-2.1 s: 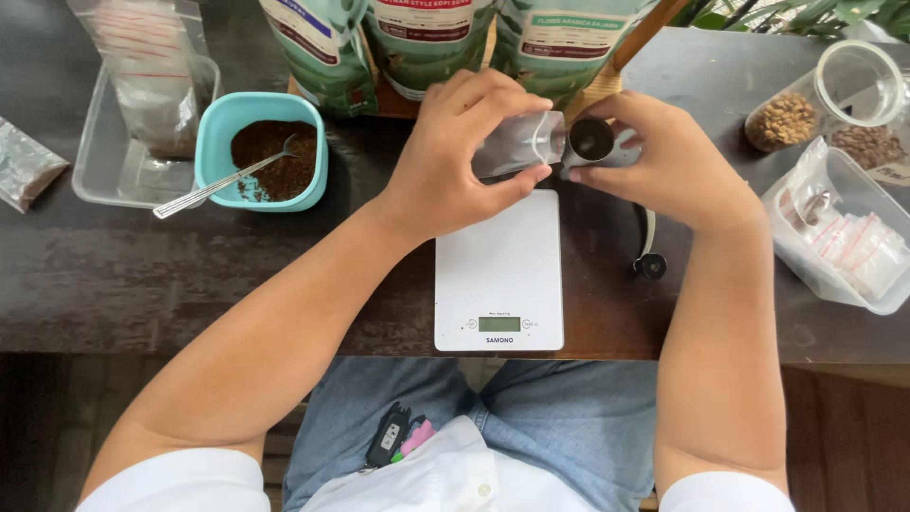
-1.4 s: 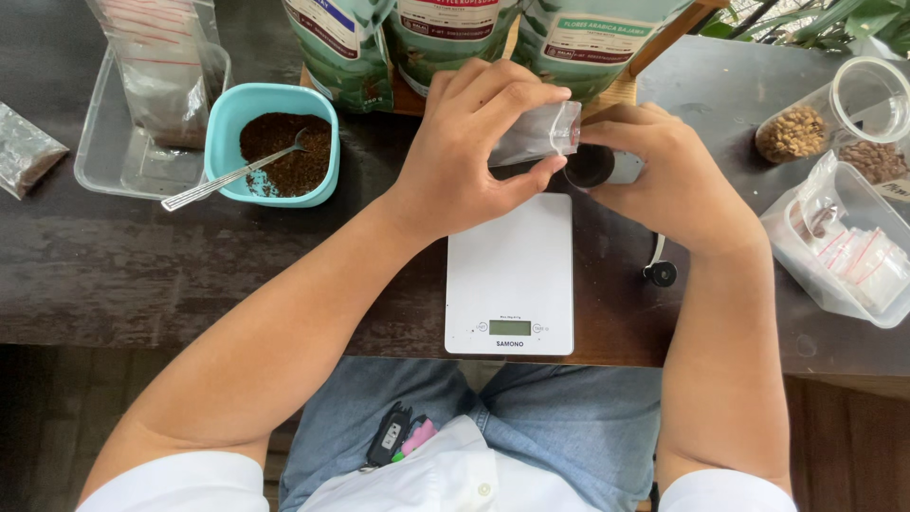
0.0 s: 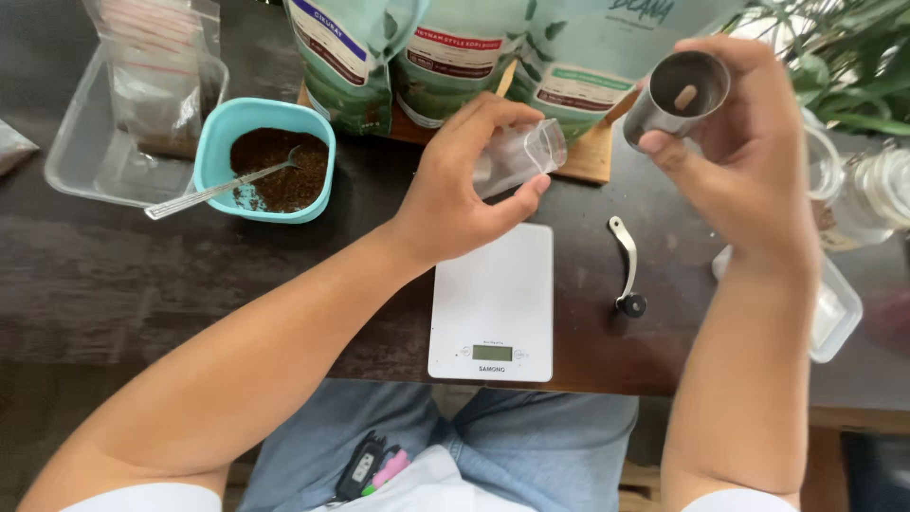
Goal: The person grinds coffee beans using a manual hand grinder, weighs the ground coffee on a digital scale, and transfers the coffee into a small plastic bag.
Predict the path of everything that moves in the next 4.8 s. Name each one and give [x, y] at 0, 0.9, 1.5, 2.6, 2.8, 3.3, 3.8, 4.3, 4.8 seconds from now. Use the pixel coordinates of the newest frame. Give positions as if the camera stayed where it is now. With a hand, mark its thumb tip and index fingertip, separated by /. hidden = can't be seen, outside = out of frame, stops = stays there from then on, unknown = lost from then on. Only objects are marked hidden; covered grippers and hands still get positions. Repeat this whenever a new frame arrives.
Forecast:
small clear zip bag: [519, 156] [528, 182] [526, 175] [524, 176] stops
steel grinder catch cup: [677, 100] [589, 147] [601, 138] [602, 143] [603, 145] stops
left hand: [543, 178]/[539, 130] [562, 197]/[538, 149] [560, 187]/[533, 144] [557, 188]/[532, 146] [559, 190]/[532, 145] [559, 190]/[534, 149] stops
right hand: [639, 136]/[677, 67] [626, 173]/[585, 128] [618, 165]/[604, 106] [626, 165]/[603, 111] [627, 169]/[599, 114] [626, 167]/[601, 115] [625, 175]/[599, 120] [625, 174]/[603, 119] [627, 174]/[607, 119]

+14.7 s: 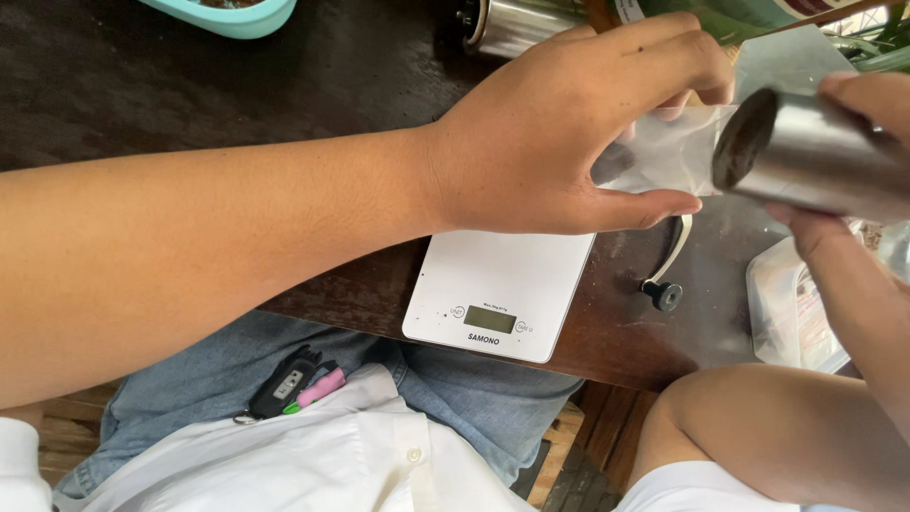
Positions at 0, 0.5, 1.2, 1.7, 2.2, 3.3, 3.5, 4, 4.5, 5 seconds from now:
small clear zip bag: [668, 151] [682, 155] [677, 154] [665, 148] [670, 136] [700, 43] [695, 53] [696, 75] [696, 63] [706, 72]
steel grinder catch cup: hidden [871, 151] [843, 137] hidden hidden [693, 155] stops
left hand: [705, 213]/[704, 119] [700, 217]/[721, 119] [700, 212]/[719, 110] [705, 205]/[705, 113] [694, 192]/[718, 96] [705, 80]/outside [694, 102]/outside [714, 29]/[739, 5] [733, 11]/[704, 18] [749, 34]/[724, 31]

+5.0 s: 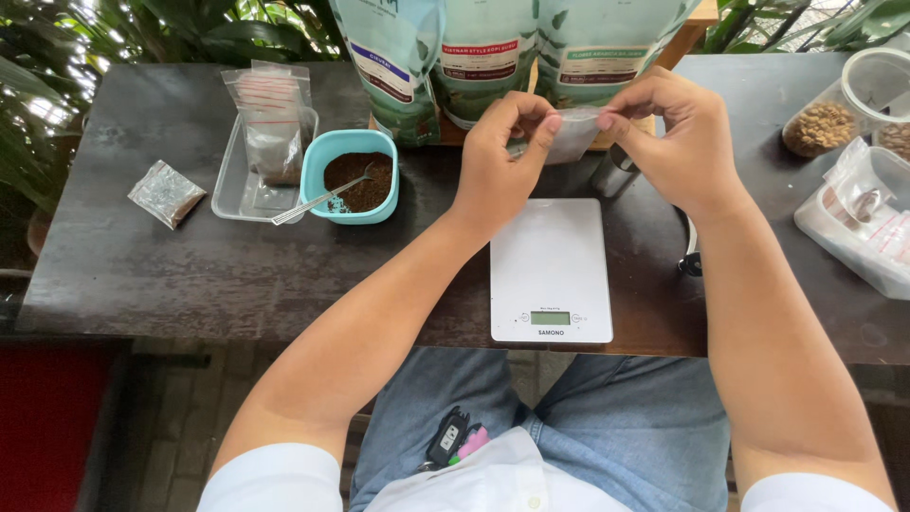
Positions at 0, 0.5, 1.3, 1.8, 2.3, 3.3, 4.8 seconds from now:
small clear zip bag: [572, 135] [571, 136] [571, 144] [573, 150] [569, 152] [230, 146] [283, 167]
steel grinder catch cup: [616, 171] [616, 171] [616, 171] [616, 171] [616, 171] [616, 171] [592, 147]
steel hand grinder body: [495, 160] [495, 160] [495, 160] [495, 160] [495, 160] [495, 160] [510, 97]
left hand: [555, 119]/[555, 122] [557, 119]/[557, 126] [564, 127]/[563, 132] [573, 131]/[564, 139] [572, 130]/[557, 140] [227, 106]/[221, 130] [517, 94]/[505, 53]
right hand: [599, 116]/[608, 118] [591, 121]/[601, 119] [581, 133]/[586, 133] [583, 129]/[588, 133] [571, 136]/[571, 131] [719, 52]/[716, 36] [571, 169]/[574, 127]

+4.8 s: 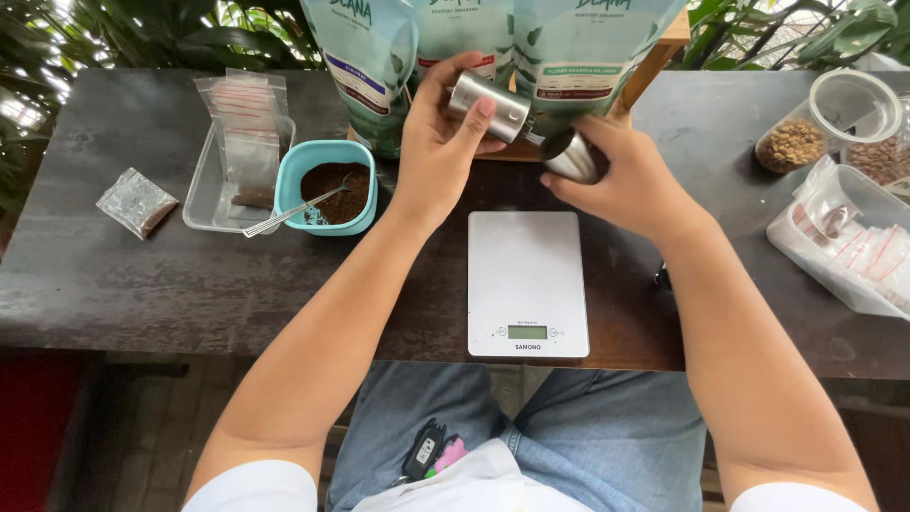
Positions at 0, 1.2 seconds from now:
steel hand grinder body: [489, 107] [523, 135]
left hand: [495, 104]/[484, 62] [536, 133]/[526, 100]

